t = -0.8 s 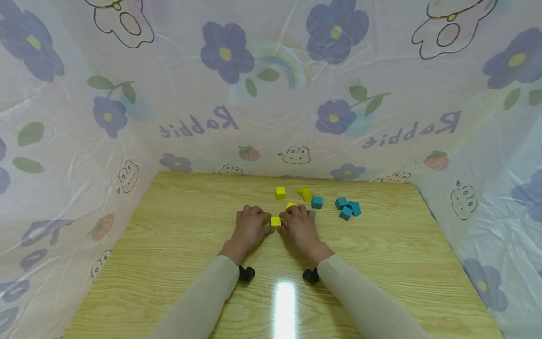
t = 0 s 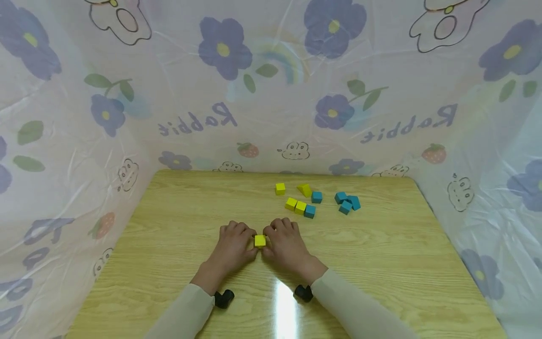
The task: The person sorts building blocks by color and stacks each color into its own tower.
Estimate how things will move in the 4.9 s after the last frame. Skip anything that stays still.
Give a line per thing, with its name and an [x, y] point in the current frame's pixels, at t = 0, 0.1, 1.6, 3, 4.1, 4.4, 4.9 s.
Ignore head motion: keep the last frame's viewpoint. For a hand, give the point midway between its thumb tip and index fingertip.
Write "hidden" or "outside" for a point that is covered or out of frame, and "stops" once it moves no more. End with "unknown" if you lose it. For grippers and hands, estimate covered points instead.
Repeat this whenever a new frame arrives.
yellow cube: [301, 207] [301, 207] [301, 207] [301, 207] [282, 235] [275, 239] [274, 239]
right hand: [266, 242] [266, 243] [271, 238] [309, 211] [290, 236] [283, 241] [281, 240]

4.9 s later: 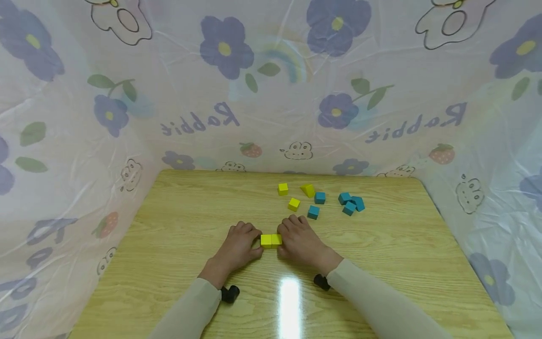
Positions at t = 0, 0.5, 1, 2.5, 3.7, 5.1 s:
yellow cube: [294, 204] [294, 204] [294, 204] [294, 204] [293, 205] [284, 217]
right hand: [283, 242] [283, 242] [283, 242] [298, 212] [303, 208] [291, 219]

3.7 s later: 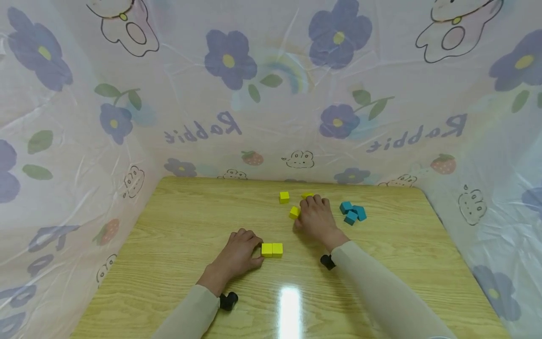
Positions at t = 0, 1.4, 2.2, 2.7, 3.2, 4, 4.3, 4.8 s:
yellow cube: [295, 213] [285, 225] [266, 245] stops
right hand: [304, 216] [293, 227] [273, 247] [273, 249] [273, 249] [273, 244] [286, 219] [299, 210]

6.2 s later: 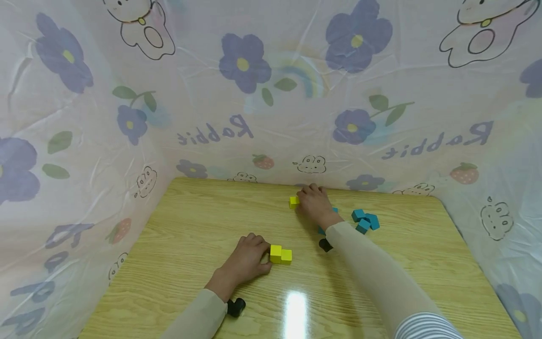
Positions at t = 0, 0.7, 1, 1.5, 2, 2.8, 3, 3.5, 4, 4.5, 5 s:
yellow cube: [295, 202] [294, 204] [295, 207] [295, 226] [291, 248] [288, 252] stops
right hand: [301, 202] [302, 205] [303, 208] [301, 229] [297, 251] [294, 255] [295, 255] [294, 255] [302, 238] [323, 212] [330, 204]

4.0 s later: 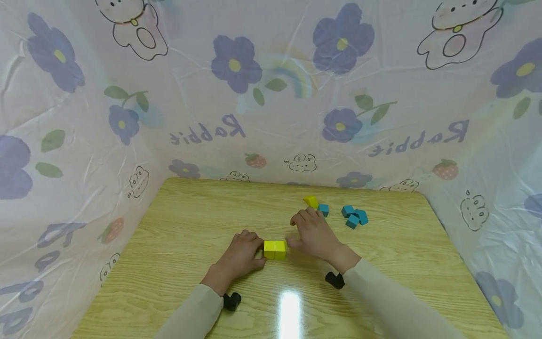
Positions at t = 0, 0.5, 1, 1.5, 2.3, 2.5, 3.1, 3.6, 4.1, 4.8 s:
yellow triangular block: [312, 202] [312, 202] [312, 202] [309, 199] [309, 198] [308, 199] [298, 205] [284, 212] [275, 232] [273, 242]
right hand: [293, 233] [314, 208] [320, 200] [317, 200] [316, 202] [317, 203] [305, 207] [293, 214] [284, 235] [282, 244]

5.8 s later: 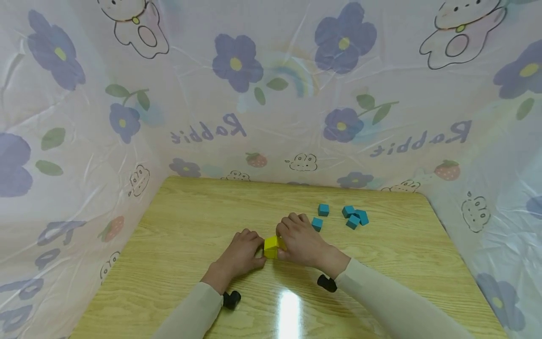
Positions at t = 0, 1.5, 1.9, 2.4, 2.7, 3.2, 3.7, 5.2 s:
blue cube: [317, 224] [317, 224] [317, 224] [317, 224] [320, 224] [323, 228] [327, 250] [325, 253]
left hand: [267, 255] [285, 234] [313, 227] [322, 224] [319, 226] [323, 230] [326, 252] [321, 257]
right hand: [282, 245] [323, 225] [335, 223] [331, 224] [325, 225] [326, 231] [331, 252] [343, 216]

